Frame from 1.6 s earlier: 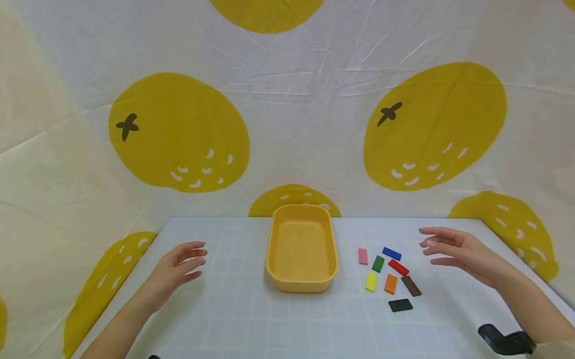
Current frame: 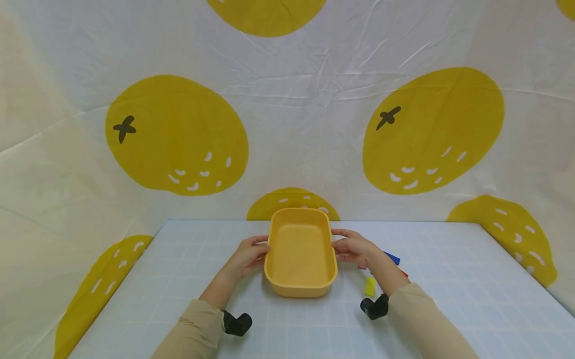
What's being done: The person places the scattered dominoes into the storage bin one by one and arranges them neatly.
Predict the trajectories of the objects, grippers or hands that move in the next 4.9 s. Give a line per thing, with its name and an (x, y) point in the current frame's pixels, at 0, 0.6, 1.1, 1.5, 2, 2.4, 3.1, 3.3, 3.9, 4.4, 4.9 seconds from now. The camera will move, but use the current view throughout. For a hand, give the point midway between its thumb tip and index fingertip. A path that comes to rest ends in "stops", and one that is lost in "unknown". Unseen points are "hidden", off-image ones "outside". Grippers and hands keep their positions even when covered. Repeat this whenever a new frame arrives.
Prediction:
yellow plastic storage bin: (300, 253) (305, 262) (311, 281) (316, 293) (318, 300) stops
left hand: (269, 245) (271, 253) (275, 270) (278, 285) (279, 294) stops
right hand: (330, 239) (335, 248) (343, 263) (349, 276) (353, 285) (356, 284) (411, 279) (416, 284) (413, 294) stops

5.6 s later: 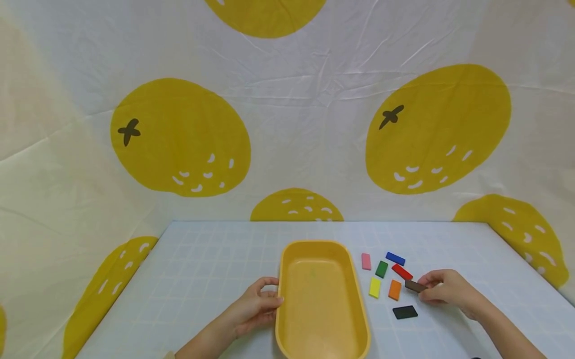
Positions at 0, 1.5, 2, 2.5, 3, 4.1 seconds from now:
brown domino: (416, 286) (374, 260) (358, 255) (342, 248) (329, 245) (304, 255)
right hand: (420, 293) (378, 265) (359, 260) (345, 253) (332, 249) (306, 259)

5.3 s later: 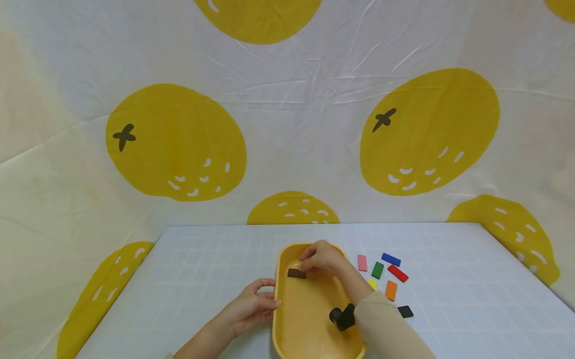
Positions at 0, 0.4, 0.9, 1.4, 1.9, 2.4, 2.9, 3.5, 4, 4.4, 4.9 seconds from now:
black domino: (405, 312) (405, 312) (405, 312) (405, 312) (405, 312) (405, 312) (400, 313) (397, 298) (386, 282) (371, 269) (345, 258)
right hand: (299, 267) (318, 249) (365, 259) (402, 286) (412, 305) (407, 314) (404, 319) (402, 304) (390, 289) (374, 274) (349, 263)

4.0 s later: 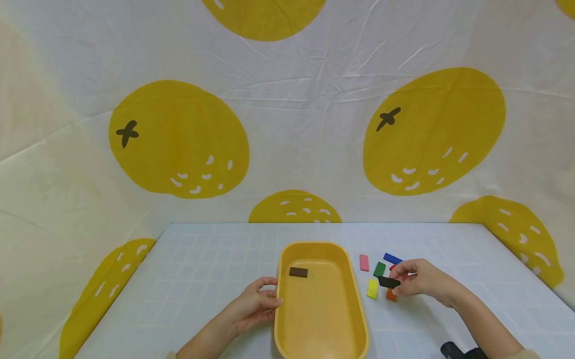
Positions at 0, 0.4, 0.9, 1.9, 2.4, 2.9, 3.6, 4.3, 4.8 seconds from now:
black domino: (389, 282) (374, 268) (348, 257) (304, 255) (298, 262) (298, 271) (296, 280) (298, 285) (298, 285)
right hand: (393, 289) (377, 274) (351, 263) (307, 259) (299, 267) (300, 277) (301, 286) (308, 271) (329, 261)

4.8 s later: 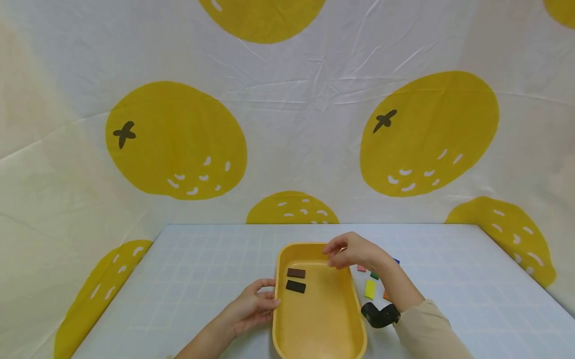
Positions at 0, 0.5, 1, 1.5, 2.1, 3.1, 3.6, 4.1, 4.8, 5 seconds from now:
red domino: (396, 274) (396, 274) (396, 274) (396, 274) (397, 273) (395, 271) (393, 264) (387, 256) (368, 246) (361, 243)
right hand: (326, 262) (354, 269) (384, 267) (408, 277) (405, 280) (401, 279) (397, 271) (390, 263) (371, 252) (363, 249)

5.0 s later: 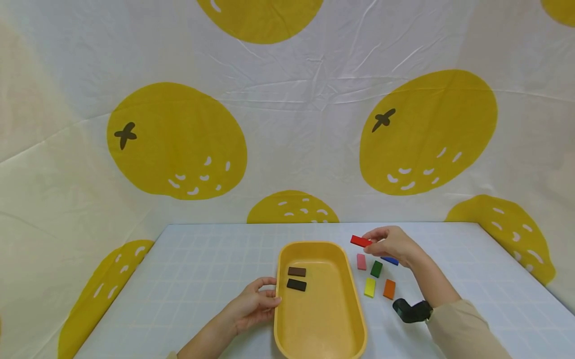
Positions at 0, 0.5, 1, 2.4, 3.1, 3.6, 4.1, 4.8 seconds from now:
red domino: (361, 241) (346, 237) (329, 239) (297, 271) (295, 288) (298, 298) stops
right hand: (363, 247) (348, 241) (331, 244) (300, 276) (298, 293) (301, 296) (308, 275) (340, 256)

